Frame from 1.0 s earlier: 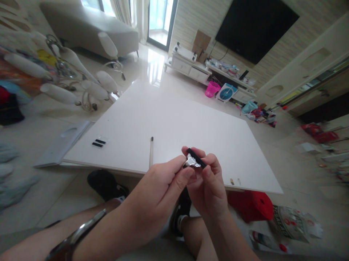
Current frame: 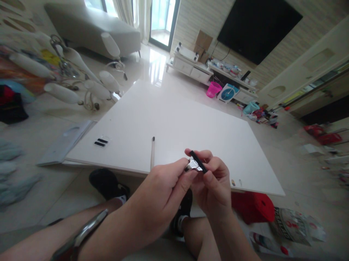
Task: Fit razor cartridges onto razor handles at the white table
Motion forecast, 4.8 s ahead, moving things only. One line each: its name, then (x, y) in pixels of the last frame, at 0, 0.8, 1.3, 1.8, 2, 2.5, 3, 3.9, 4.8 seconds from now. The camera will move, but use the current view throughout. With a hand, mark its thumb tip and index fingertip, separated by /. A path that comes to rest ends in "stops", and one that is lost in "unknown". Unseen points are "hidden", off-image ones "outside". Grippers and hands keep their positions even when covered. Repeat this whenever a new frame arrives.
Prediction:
chrome and black razor handle: (191, 165) (193, 168) (195, 173) (192, 168) (192, 168) (188, 165) (181, 164) (187, 158) (188, 160)
black and green razor cartridge: (198, 162) (200, 165) (202, 170) (199, 165) (199, 165) (196, 162) (193, 157) (197, 145) (193, 146)
left hand: (195, 171)/(196, 184) (198, 173)/(196, 187) (201, 180)/(199, 192) (197, 174)/(194, 189) (197, 173)/(193, 188) (195, 171)/(192, 185) (192, 167)/(188, 177) unknown
right hand: (205, 171)/(207, 174) (206, 176)/(210, 180) (209, 182)/(211, 182) (208, 177)/(208, 175) (206, 176)/(208, 173) (202, 173)/(206, 164) (202, 170)/(201, 150) (189, 143)/(195, 137) (186, 143)/(191, 139)

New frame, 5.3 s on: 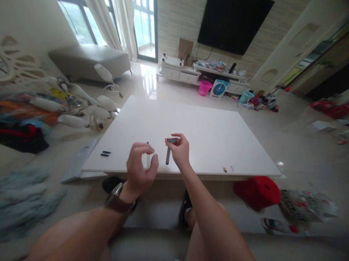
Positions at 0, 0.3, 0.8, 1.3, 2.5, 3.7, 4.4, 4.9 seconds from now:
chrome and black razor handle: (168, 154) (170, 157) (179, 146) (165, 143) (169, 142) (158, 133) (170, 137) (174, 136)
black and green razor cartridge: (172, 140) (176, 142) (179, 134) (164, 133) (168, 133) (155, 125) (170, 127) (172, 127)
right hand: (166, 140)/(171, 136) (169, 142)/(173, 138) (175, 136)/(175, 137) (163, 136)/(163, 139) (169, 136)/(168, 137) (170, 128)/(172, 127) (170, 132)/(169, 133) (183, 131)/(184, 132)

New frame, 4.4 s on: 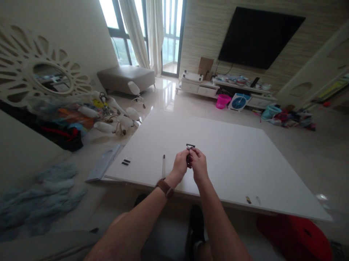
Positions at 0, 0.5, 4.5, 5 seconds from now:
black and green razor cartridge: (190, 145) (193, 146) (195, 151) (196, 151)
left hand: (190, 150)/(191, 156) (198, 151)/(198, 157) (195, 155)/(197, 158) (194, 155)/(197, 159)
right hand: (189, 150)/(188, 151) (204, 152)/(204, 151) unknown

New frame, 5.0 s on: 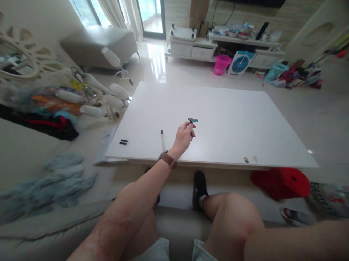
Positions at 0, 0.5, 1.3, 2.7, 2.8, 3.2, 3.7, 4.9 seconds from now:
chrome and black razor handle: (191, 128) (190, 126) (189, 125) (193, 137) (193, 137) (193, 138) (190, 136) (187, 135)

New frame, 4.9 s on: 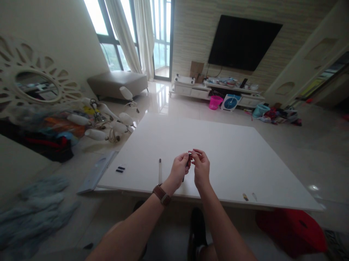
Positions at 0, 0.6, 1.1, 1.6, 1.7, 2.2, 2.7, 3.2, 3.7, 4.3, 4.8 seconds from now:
chrome and black razor handle: (185, 168) (181, 166) (189, 170) (186, 168) (191, 174) (189, 167) (189, 167) (189, 167) (194, 157) (191, 156) (189, 158)
black and green razor cartridge: (190, 153) (184, 150) (195, 157) (193, 156) (200, 164) (198, 157) (198, 156) (199, 155) stops
left hand: (191, 152)/(190, 161) (181, 149)/(181, 158) (191, 160)/(191, 166) (188, 156)/(188, 161) (197, 160)/(197, 164) (196, 156)/(196, 161) (196, 156)/(195, 162) (195, 155)/(195, 161) (195, 153)/(194, 162) (195, 156)/(194, 163) (196, 157)/(194, 165)
right hand: (193, 151)/(193, 151) (215, 153)/(207, 150) (216, 156)/(212, 162) (213, 155)/(208, 153) (211, 155)/(206, 153) (201, 158)/(200, 153) (197, 158)/(203, 151) (196, 159)/(203, 151) (196, 157)/(202, 152) (196, 160)/(201, 151) (199, 158)/(203, 149)

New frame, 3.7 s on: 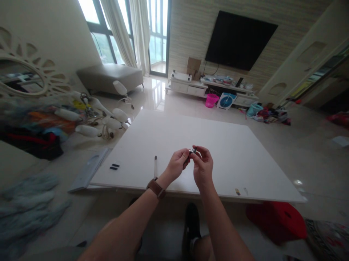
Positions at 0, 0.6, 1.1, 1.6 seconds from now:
chrome and black razor handle: (189, 154) (186, 153) (184, 155) (151, 156)
black and green razor cartridge: (195, 150) (193, 151) (195, 150) (203, 149)
left hand: (190, 150)/(189, 159) (190, 153)/(189, 160) (191, 154)/(190, 162) (153, 156)/(154, 157)
right hand: (191, 155)/(198, 149) (191, 157)/(197, 148) (194, 155)/(199, 147) (203, 149)/(203, 147)

